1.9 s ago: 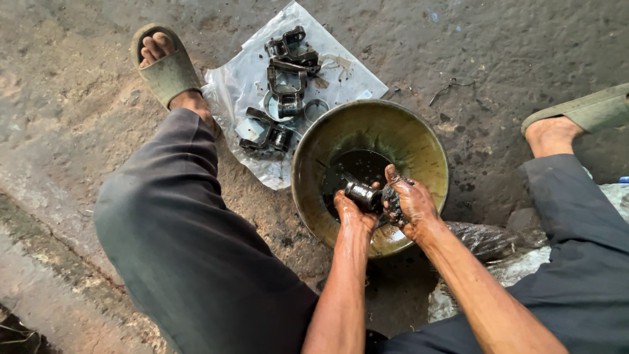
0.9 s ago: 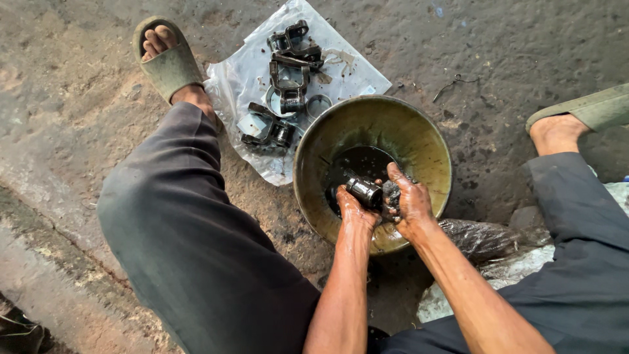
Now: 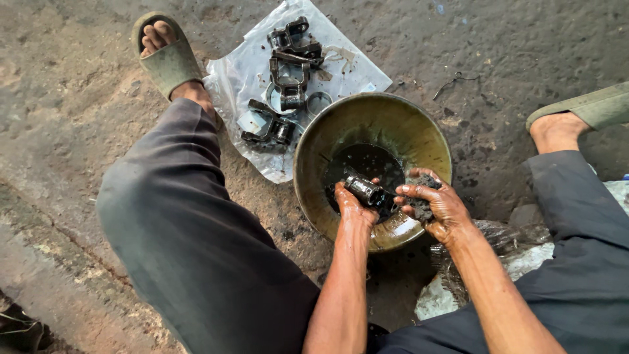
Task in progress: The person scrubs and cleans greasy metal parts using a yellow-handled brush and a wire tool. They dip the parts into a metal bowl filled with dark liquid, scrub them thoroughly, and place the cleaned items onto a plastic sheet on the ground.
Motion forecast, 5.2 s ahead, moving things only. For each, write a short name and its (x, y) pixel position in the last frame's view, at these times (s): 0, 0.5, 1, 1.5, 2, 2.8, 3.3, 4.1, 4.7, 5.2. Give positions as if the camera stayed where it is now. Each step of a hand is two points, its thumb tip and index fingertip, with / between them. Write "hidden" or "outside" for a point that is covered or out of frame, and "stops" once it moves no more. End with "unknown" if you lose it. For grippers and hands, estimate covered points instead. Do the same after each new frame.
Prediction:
U-shaped metal shackle bracket: (368, 194) (384, 192) (394, 191) (396, 188) (400, 189) (396, 186) (387, 185) (375, 191) (390, 191) (385, 197)
dark scrubbing rag: (423, 197) (412, 185) (412, 185) (415, 183) (421, 185) (425, 192) (409, 190) (390, 198) (405, 181) (390, 170)
left hand: (341, 181)/(359, 176) (372, 170)/(382, 175) (382, 169)/(396, 176) (381, 166)/(392, 173) (385, 166)/(398, 173) (380, 166)/(394, 171) (362, 164)/(385, 171) (354, 166)/(379, 174) (358, 163)/(383, 168) (356, 156)/(395, 169)
right hand: (407, 187)/(410, 177) (397, 172)/(398, 181) (417, 134)/(414, 177) (425, 133)/(425, 173) (435, 134)/(428, 176) (442, 142)/(432, 185) (430, 168)/(418, 162) (396, 213)/(376, 201) (422, 192)/(400, 183) (390, 180)/(382, 170)

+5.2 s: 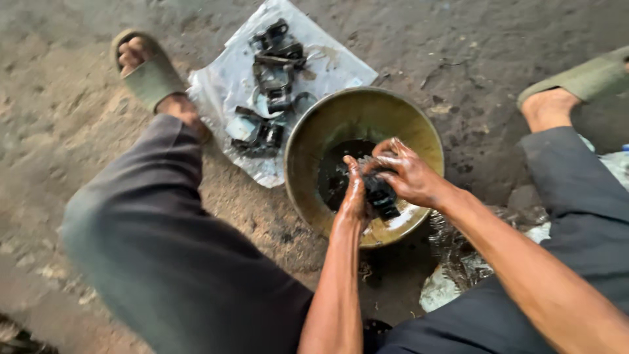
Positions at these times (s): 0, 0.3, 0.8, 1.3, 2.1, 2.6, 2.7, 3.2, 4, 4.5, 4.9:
U-shaped metal shackle bracket: (379, 195) (371, 184) (365, 187) (374, 189) (372, 189) (365, 171) (369, 166) (386, 160) (382, 166) (383, 173) (387, 169)
dark scrubbing rag: (378, 169) (384, 176) (382, 187) (382, 158) (383, 165) (388, 168) (397, 173) (407, 169) (421, 138) (383, 144) (390, 133)
left hand: (346, 157)/(387, 166) (337, 157)/(377, 160) (342, 158)/(369, 166) (352, 151)/(383, 149) (352, 147)/(384, 161) (340, 144)/(371, 155) (347, 140)/(376, 156) (363, 144)/(376, 159) (399, 195)/(375, 167) (402, 199)/(395, 194) (404, 197)/(388, 180)
right hand: (380, 179)/(371, 169) (381, 191)/(370, 183) (381, 205)/(372, 196) (378, 161)/(368, 152) (381, 164)/(374, 154) (393, 167)/(387, 159) (398, 152)/(388, 154) (401, 141)/(394, 141) (429, 120)/(407, 127) (369, 145)/(371, 139) (384, 122)/(385, 122)

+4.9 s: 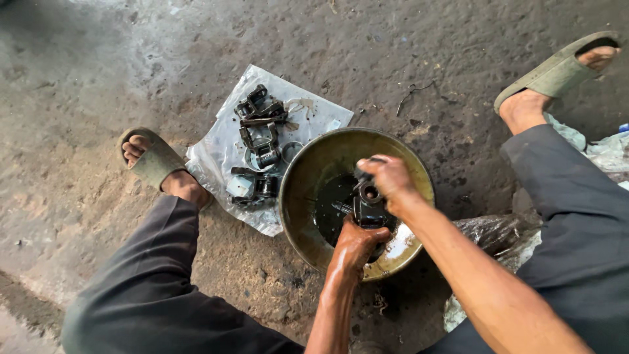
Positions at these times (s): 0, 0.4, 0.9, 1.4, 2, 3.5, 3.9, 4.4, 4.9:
U-shaped metal shackle bracket: (371, 206) (365, 209) (368, 204) (360, 198) (349, 205) (238, 145) (226, 138) (223, 151) (229, 142)
dark scrubbing rag: (371, 169) (402, 219) (390, 215) (381, 221) (368, 229) hidden hidden hidden hidden
yellow-handled brush: hidden hidden hidden hidden hidden (375, 253) (387, 266) (380, 260) (369, 238)
left hand: (390, 233)/(375, 216) (382, 236)/(373, 197) (382, 234)/(375, 205) (367, 232)/(371, 214) (362, 232)/(359, 212) (259, 160)/(236, 159) (246, 151)/(227, 159) (236, 162)/(215, 170) (330, 192)/(334, 183)
right hand: (363, 161)/(365, 160) (400, 200)/(378, 206) (400, 217)/(392, 217) (406, 183)/(374, 163) (374, 234)/(368, 222) (372, 284)/(367, 262) (380, 293)/(374, 275) (377, 293)/(370, 273) (369, 267)/(365, 251)

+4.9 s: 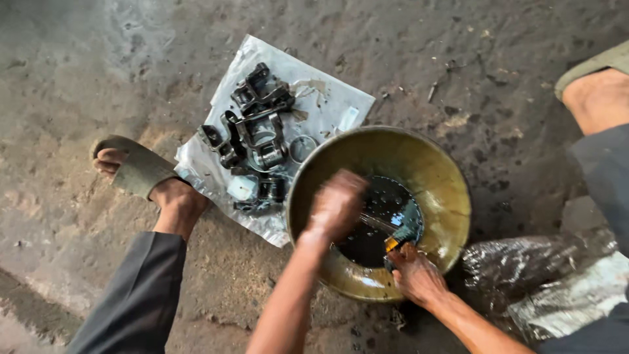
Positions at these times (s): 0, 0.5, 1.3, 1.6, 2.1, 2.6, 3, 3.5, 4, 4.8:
dark scrubbing rag: hidden hidden (382, 244) (379, 203) (383, 209) (380, 220) (395, 211) (383, 196) (386, 220) (395, 227)
cylindrical metal pin: (375, 222) (381, 225) (369, 226) (369, 228) (371, 231) (372, 235) (374, 240) (375, 219) (379, 236) (388, 210)
left hand: (352, 194)/(357, 183) (364, 237)/(369, 215) (360, 230)/(373, 233) (373, 235)/(372, 225) (366, 225)/(374, 222) (366, 232)/(365, 215) (368, 229)/(383, 236) (358, 215)/(366, 211) (354, 218)/(379, 229) (365, 203)/(363, 207)
right hand: (397, 275)/(392, 255) (405, 270)/(397, 252) (373, 230)/(374, 225) (363, 211)/(380, 194) (375, 206)/(377, 193) (373, 231)/(371, 216) (379, 209)/(374, 194) (388, 189)/(381, 171) (380, 202)/(383, 184) (392, 245)/(385, 224)

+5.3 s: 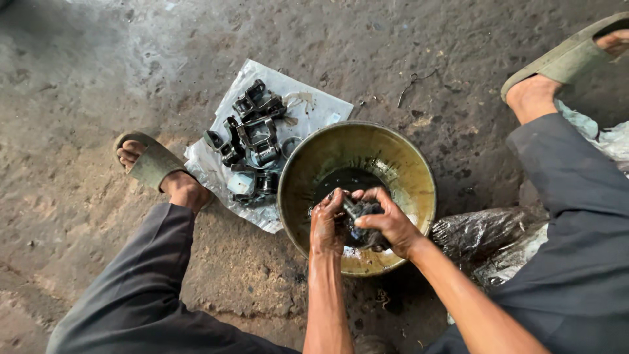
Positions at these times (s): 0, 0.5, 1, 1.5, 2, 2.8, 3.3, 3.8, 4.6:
dark scrubbing rag: (367, 220) (384, 218) (419, 186) (395, 174) (374, 181) (374, 164) stops
cylindrical metal pin: (351, 208) (370, 217) (351, 193) (352, 190) (364, 196) (376, 185) (378, 184) (382, 184) (382, 182)
left hand: (341, 189)/(347, 191) (348, 188)/(355, 189) (372, 190)/(362, 187) (371, 192)/(362, 185) (381, 198)/(367, 189) (392, 192)/(373, 175) (393, 192)/(374, 173) (396, 192)/(376, 169) (396, 190)/(373, 166)
right hand: (361, 220)/(362, 201) (383, 210)/(377, 206) (406, 170)/(399, 161) (378, 183)/(373, 163) (352, 126)/(356, 168) (340, 129)/(356, 161) (338, 128)/(358, 167) (336, 124)/(357, 165) (340, 121)/(361, 164)

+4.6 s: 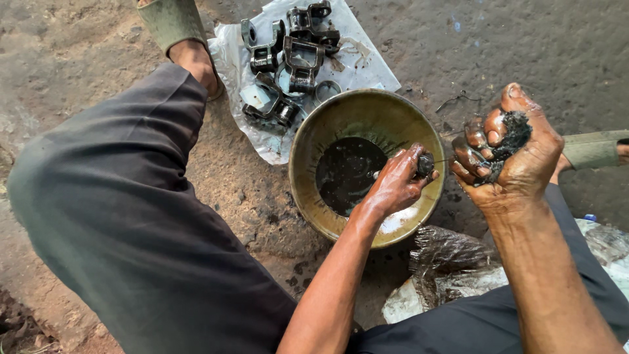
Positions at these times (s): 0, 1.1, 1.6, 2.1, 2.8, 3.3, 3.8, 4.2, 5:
dark scrubbing rag: (508, 141) (409, 178) (415, 200) stops
cylindrical metal pin: (425, 164) (392, 158) (387, 159) (391, 159) (394, 162) (348, 140) (415, 170) (437, 167) (345, 202)
left hand: (436, 177)/(422, 147) (407, 166)/(398, 154) (403, 168)/(396, 157) (409, 167)/(399, 156) (411, 168)/(400, 165) (353, 145)/(352, 141) (419, 166)/(419, 169) (457, 171)/(448, 167) (364, 181)/(358, 180)
right hand: (519, 83)/(507, 135) (393, 185)/(405, 167) (392, 208)/(388, 210) (380, 235)/(375, 236) (380, 228)/(382, 228) (391, 218)/(388, 214) (428, 217)/(439, 198) (409, 225)/(405, 222) (458, 136)/(439, 141)

